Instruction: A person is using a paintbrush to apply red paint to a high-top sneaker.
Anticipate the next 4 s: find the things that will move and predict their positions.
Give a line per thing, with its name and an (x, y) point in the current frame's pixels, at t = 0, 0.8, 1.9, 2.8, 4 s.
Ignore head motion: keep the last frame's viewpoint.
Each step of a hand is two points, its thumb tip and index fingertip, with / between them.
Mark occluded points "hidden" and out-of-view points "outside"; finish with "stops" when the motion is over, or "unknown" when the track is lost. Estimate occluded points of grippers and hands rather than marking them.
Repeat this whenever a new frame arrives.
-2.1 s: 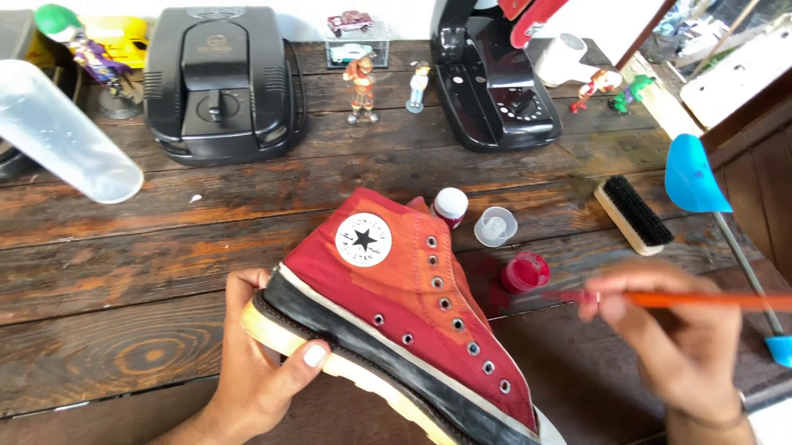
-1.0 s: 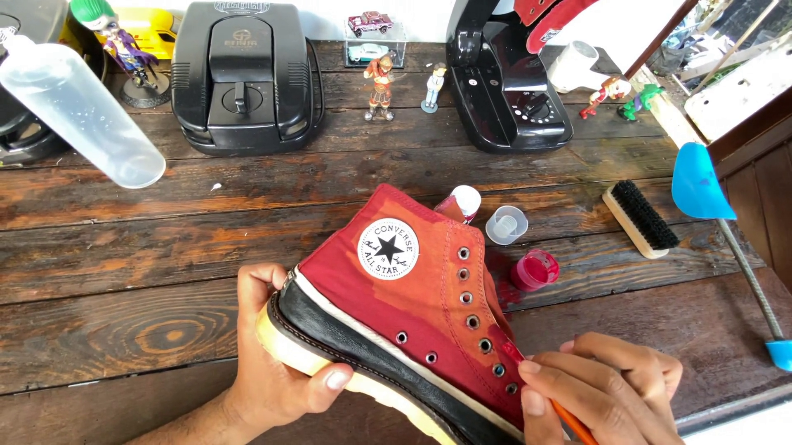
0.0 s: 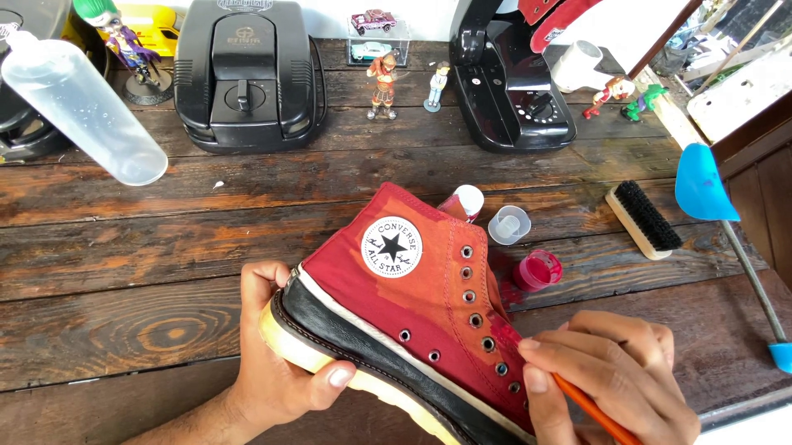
orange-handled paintbrush: (594, 412) (592, 408) (724, 234) (706, 340) (681, 325)
left hand: (344, 366)/(290, 292) (344, 364)/(292, 293) (347, 343)/(300, 284) (350, 340)/(300, 284) (353, 338)/(302, 283)
right hand: (534, 353)/(527, 348) (531, 351)/(523, 346) (580, 262)/(579, 265) (580, 349)/(564, 339) (547, 335)/(535, 332)

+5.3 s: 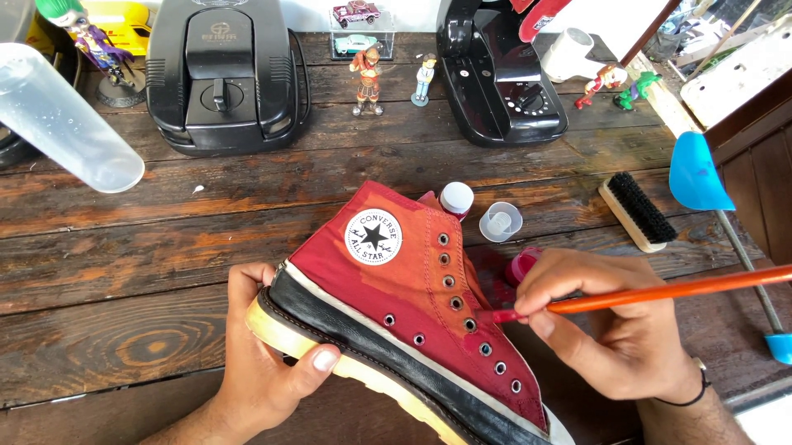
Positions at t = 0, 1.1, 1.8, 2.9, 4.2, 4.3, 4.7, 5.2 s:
orange-handled paintbrush: (668, 292) (662, 322) (722, 267) (720, 271) (619, 352) (616, 345) (621, 351) (666, 328)
right hand: (532, 313)/(525, 313) (523, 345)/(513, 344) (592, 270)/(583, 266) (612, 274)/(605, 279) (496, 343)/(490, 338) (488, 331)/(477, 328) (498, 348)/(492, 349) (560, 344)/(543, 340)

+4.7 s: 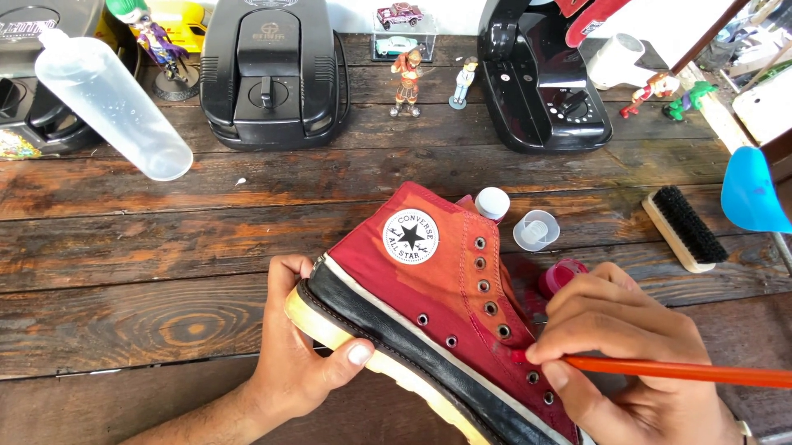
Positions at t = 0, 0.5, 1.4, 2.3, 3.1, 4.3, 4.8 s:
red high-top sneaker: (432, 321) (432, 319) (432, 318) (433, 318) (429, 296) stops
orange-handled paintbrush: (681, 371) (735, 351) (785, 216) (698, 178) (649, 139) (626, 168) (631, 178)
left hand: (363, 345)/(315, 283) (363, 342)/(315, 280) (362, 343)/(317, 283) (367, 340)/(318, 283) (367, 324)/(326, 281) stops
right hand: (544, 357)/(535, 358) (612, 358)/(592, 353) (606, 266)/(604, 270) (545, 276)/(542, 280) (499, 250)/(505, 259) (492, 291)/(503, 298) (492, 243)/(494, 249)

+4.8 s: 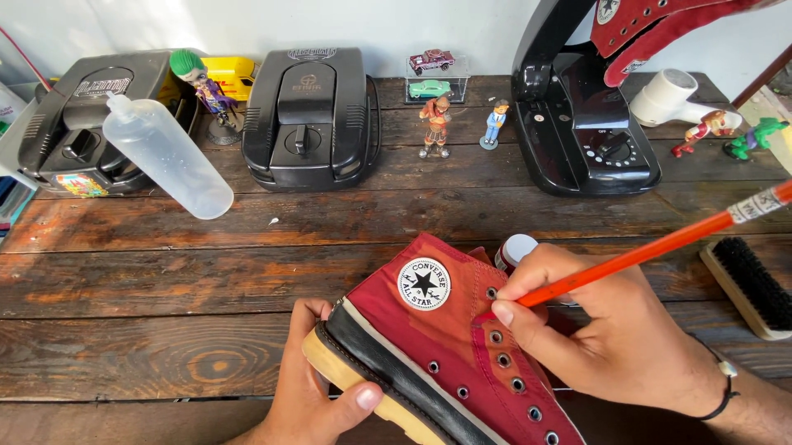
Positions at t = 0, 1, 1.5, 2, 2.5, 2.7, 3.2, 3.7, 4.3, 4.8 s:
orange-handled paintbrush: (662, 246) (672, 211) outside (773, 203) outside outside (710, 254) (689, 247) (691, 248) (699, 289)
left hand: (372, 387)/(337, 333) (369, 384)/(335, 332) (365, 373)/(335, 318) (364, 372)/(335, 321) (364, 381)/(336, 320) (368, 382)/(338, 321) stops
right hand: (503, 306)/(506, 312) (509, 324)/(519, 333) (639, 304)/(650, 311) (616, 321)/(625, 323) (662, 303)/(674, 306) (687, 309)/(700, 310) (538, 345)/(557, 351) (534, 330)/(562, 344) (525, 333)/(552, 347) (527, 352)/(554, 363)

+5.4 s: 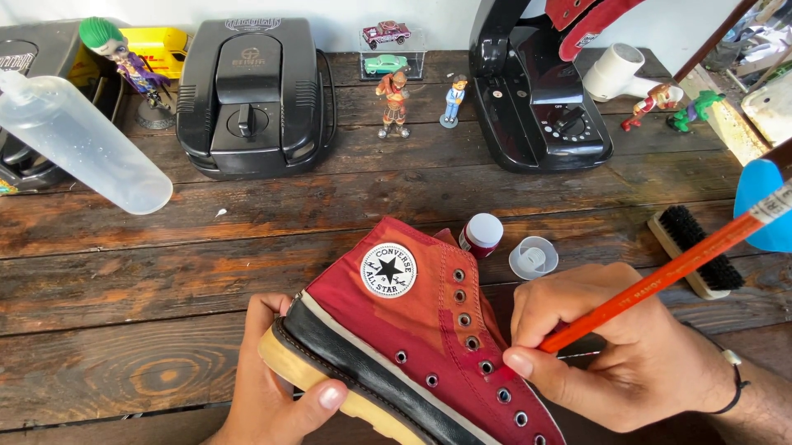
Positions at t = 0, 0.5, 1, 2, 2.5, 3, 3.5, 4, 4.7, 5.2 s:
orange-handled paintbrush: (662, 277) (670, 268) (686, 267) (660, 272) (660, 268) (661, 323) (572, 423) (555, 428) (550, 414) (549, 412)
left hand: (335, 386)/(299, 328) (334, 388)/(298, 327) (335, 386)/(299, 326) (335, 386)/(298, 328) (334, 389)/(297, 328) (341, 386)/(298, 331) (353, 396)/(289, 341) stops
right hand: (505, 355)/(533, 364) (501, 330)/(526, 342) (516, 330)/(542, 342) (495, 323)/(508, 331) (497, 335)/(520, 344) (520, 340)/(532, 337) (495, 400)/(499, 377) (483, 397)/(492, 384) (478, 384)/(482, 365) (478, 382)/(482, 367)

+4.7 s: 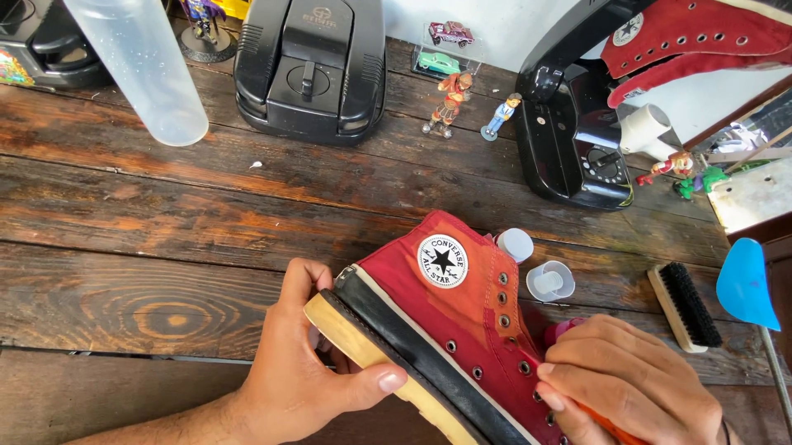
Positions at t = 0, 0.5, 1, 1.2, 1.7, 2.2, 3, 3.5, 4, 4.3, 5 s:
red high-top sneaker: (453, 342) (454, 341) (444, 355) (430, 352) (424, 352) (449, 365) stops
orange-handled paintbrush: (613, 428) (613, 426) outside outside outside outside outside outside outside (757, 443) (765, 439)
left hand: (401, 374)/(330, 308) (400, 374)/(330, 307) (375, 373)/(342, 289) (368, 363)/(340, 283) (365, 364)/(339, 282) (378, 378)/(352, 298) stops
right hand: (537, 389)/(542, 372) (537, 387)/(545, 373) (675, 317)/(671, 327) (643, 325)/(642, 335) (641, 324)/(639, 338) (733, 390)/(699, 375) (614, 429)/(601, 422) (609, 419)/(598, 409) (611, 408)/(600, 396) (616, 404)/(604, 393) (631, 408)/(614, 392)

